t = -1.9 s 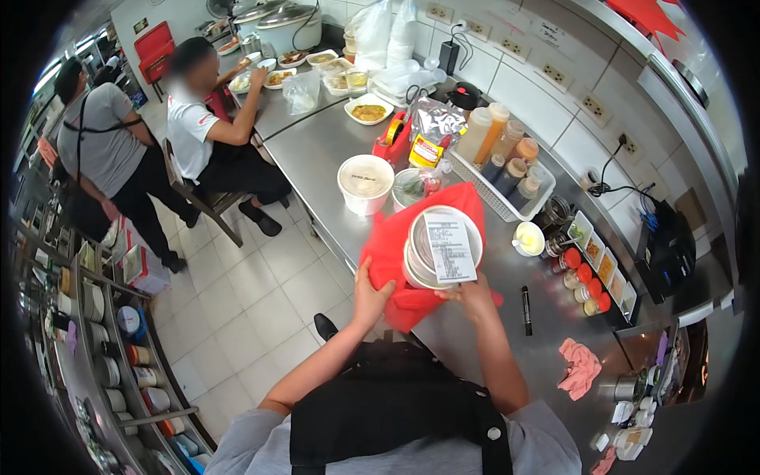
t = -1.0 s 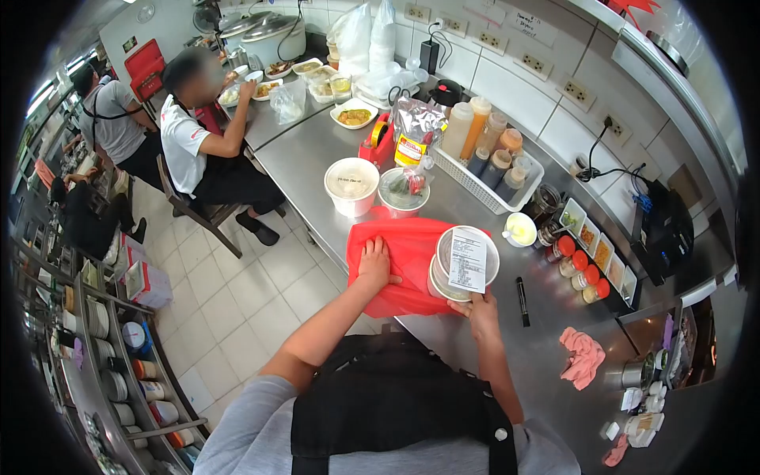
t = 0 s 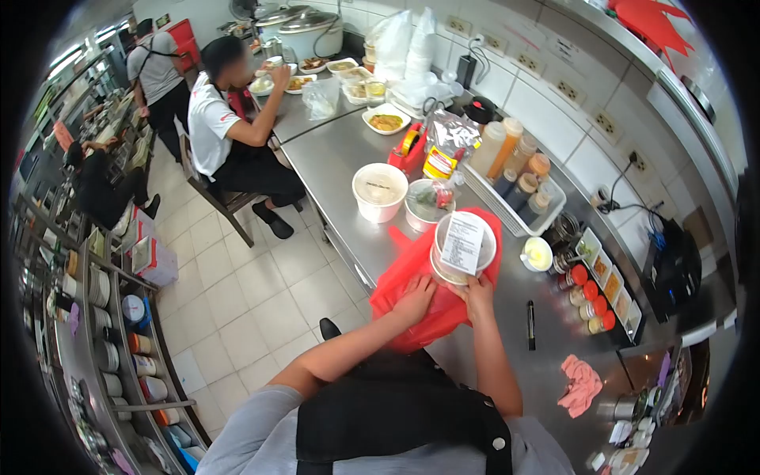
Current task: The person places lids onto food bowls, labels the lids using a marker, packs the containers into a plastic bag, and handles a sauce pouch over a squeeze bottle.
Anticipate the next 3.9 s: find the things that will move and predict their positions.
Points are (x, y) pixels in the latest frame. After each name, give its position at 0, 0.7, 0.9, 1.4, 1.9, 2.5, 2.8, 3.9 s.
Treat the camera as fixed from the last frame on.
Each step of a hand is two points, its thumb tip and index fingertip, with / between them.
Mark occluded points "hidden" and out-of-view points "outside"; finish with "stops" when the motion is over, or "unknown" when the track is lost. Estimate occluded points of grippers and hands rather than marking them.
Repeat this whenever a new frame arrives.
red plastic bag: (425, 289) (457, 258) (465, 258) (501, 265) (501, 265) (501, 265) (501, 265) (464, 278)
stacked lidded bowls with receipt: (463, 246) (495, 242) stops
white soup bowl with clear lid: (429, 205) (429, 205) (429, 205) (430, 203) (426, 210) (459, 282) (455, 287) (482, 269)
small clear condiment bags: (436, 195) (436, 195) (436, 195) (437, 194) (433, 203) (421, 248) (438, 262) (478, 304)
left hand: (433, 306)/(433, 285) (417, 305)/(423, 299) (360, 215)/(355, 213) (363, 199)/(359, 206) (385, 213)/(370, 200) (437, 268)/(423, 233) (445, 282)/(436, 246) (454, 353)/(460, 336)
right hand: (468, 270)/(465, 265) (449, 284)/(449, 279) (413, 266)/(413, 258) (430, 219)/(426, 216) (434, 229)/(433, 220) (465, 305)/(467, 288) (460, 306)/(462, 297) (470, 298)/(478, 306)

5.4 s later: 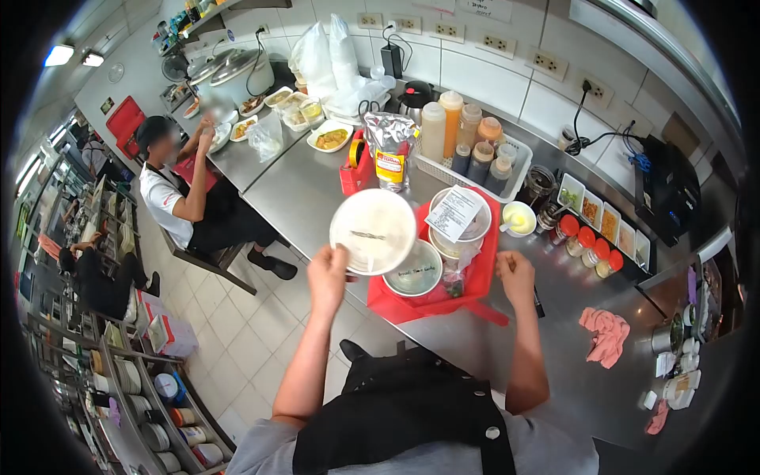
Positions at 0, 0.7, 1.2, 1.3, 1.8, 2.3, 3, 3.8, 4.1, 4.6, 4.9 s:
red plastic bag: (437, 279) (428, 278) (402, 259) (403, 259) (403, 259) (403, 259) (403, 259) (328, 224) (274, 267) stops
stacked lidded bowls with receipt: (458, 220) (455, 222) (424, 220) (425, 219) (425, 219) (425, 219) (425, 219) (340, 185) (331, 186) stops
white soup bowl with clear lid: (413, 270) (404, 283) (368, 238) (366, 235) (366, 235) (366, 235) (366, 235) (298, 218) (285, 216) stops
small clear condiment bags: (454, 280) (447, 278) (390, 261) (387, 259) (387, 259) (387, 259) (387, 259) (320, 234) (309, 230) stops
white lidded bowl of pale food: (373, 232) (400, 251) (363, 202) (362, 200) (362, 200) (362, 200) (362, 200) (283, 186) (271, 185) stops
translucent squeeze bottle: (432, 132) (432, 132) (432, 132) (432, 132) (432, 131) (517, 164) (527, 258) (485, 257) (416, 257) (388, 253) (407, 271)
squeeze bottle cap: (433, 112) (433, 112) (433, 112) (433, 112) (433, 111) (548, 145) (551, 253) (524, 253) (463, 274) (473, 267) (473, 267)
left hand: (340, 246)/(350, 255) (355, 280)/(357, 283) (319, 258)/(322, 248) (324, 282)/(322, 274) (322, 413)/(324, 418) (348, 348)/(347, 344) (457, 304)/(462, 294) (377, 232)/(391, 215) (425, 278)/(414, 241) (406, 268)/(380, 241) (422, 289)/(394, 250)
right hand: (501, 256)/(500, 258) (472, 253)/(479, 254) (421, 284)/(431, 278) (417, 301)/(424, 289) (423, 122)/(433, 98) (529, 156)/(551, 131) (536, 263)/(556, 237) (508, 261)/(528, 240) (469, 260)/(460, 257) (432, 226)/(448, 198) (378, 122)/(384, 107)

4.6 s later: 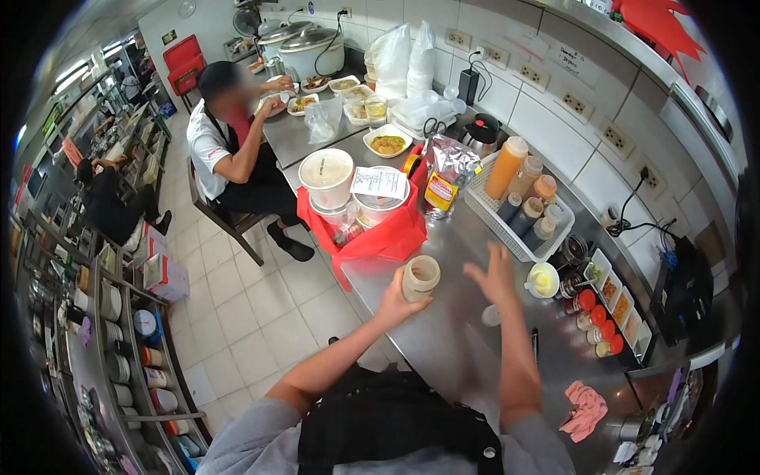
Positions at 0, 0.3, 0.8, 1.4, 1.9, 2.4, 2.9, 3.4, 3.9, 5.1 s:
translucent squeeze bottle: (418, 280) (431, 303) stops
silver sauce pouch with yellow label: (446, 176) (443, 175) (424, 143) (390, 225) (410, 220) (415, 225) (417, 227) (418, 229) stops
left hand: (431, 300)/(414, 265) (440, 324)/(425, 279) (386, 263)/(425, 249) (314, 205)/(354, 191) (349, 196)/(376, 184) (328, 214)/(366, 178) (328, 211)/(366, 200) (337, 198)/(372, 178) (342, 196)/(379, 181) (349, 186)/(380, 186)
right hand: (467, 267)/(490, 243) (446, 147)/(455, 134) (464, 96)/(481, 114) (462, 243)/(454, 236) (473, 252)/(467, 242) (477, 259)/(468, 247) (491, 255)/(480, 241) (491, 255)/(483, 245) (492, 260)/(481, 247) (491, 258)/(477, 261)

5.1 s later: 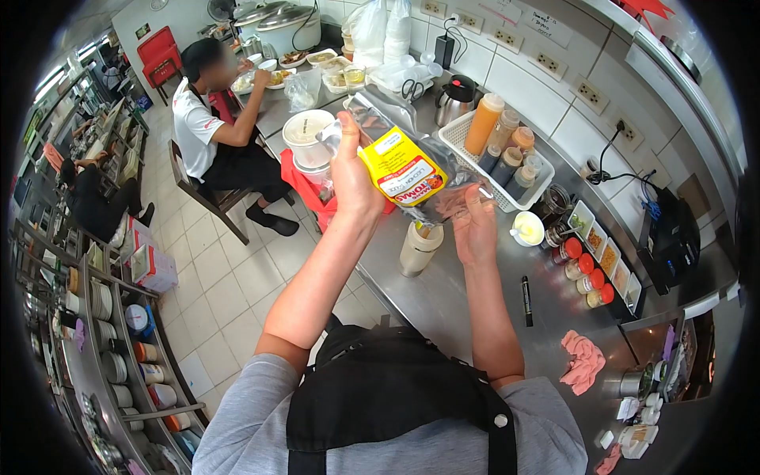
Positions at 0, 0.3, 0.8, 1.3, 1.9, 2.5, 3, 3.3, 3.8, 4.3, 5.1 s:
silver sauce pouch with yellow label: (405, 165) (407, 165) (408, 168) (408, 172) (410, 175) (408, 172) (411, 177) (413, 178) (414, 178) (401, 173) (401, 182)
left hand: (339, 116)/(367, 118) (343, 115)/(371, 111) (350, 116)/(374, 111) (358, 119)/(379, 114) (358, 116)/(384, 118) (353, 132)/(402, 127) (371, 127)/(400, 123) (374, 124)/(405, 127) (376, 123)/(404, 130) (340, 139)/(360, 133) (355, 102)/(355, 122)

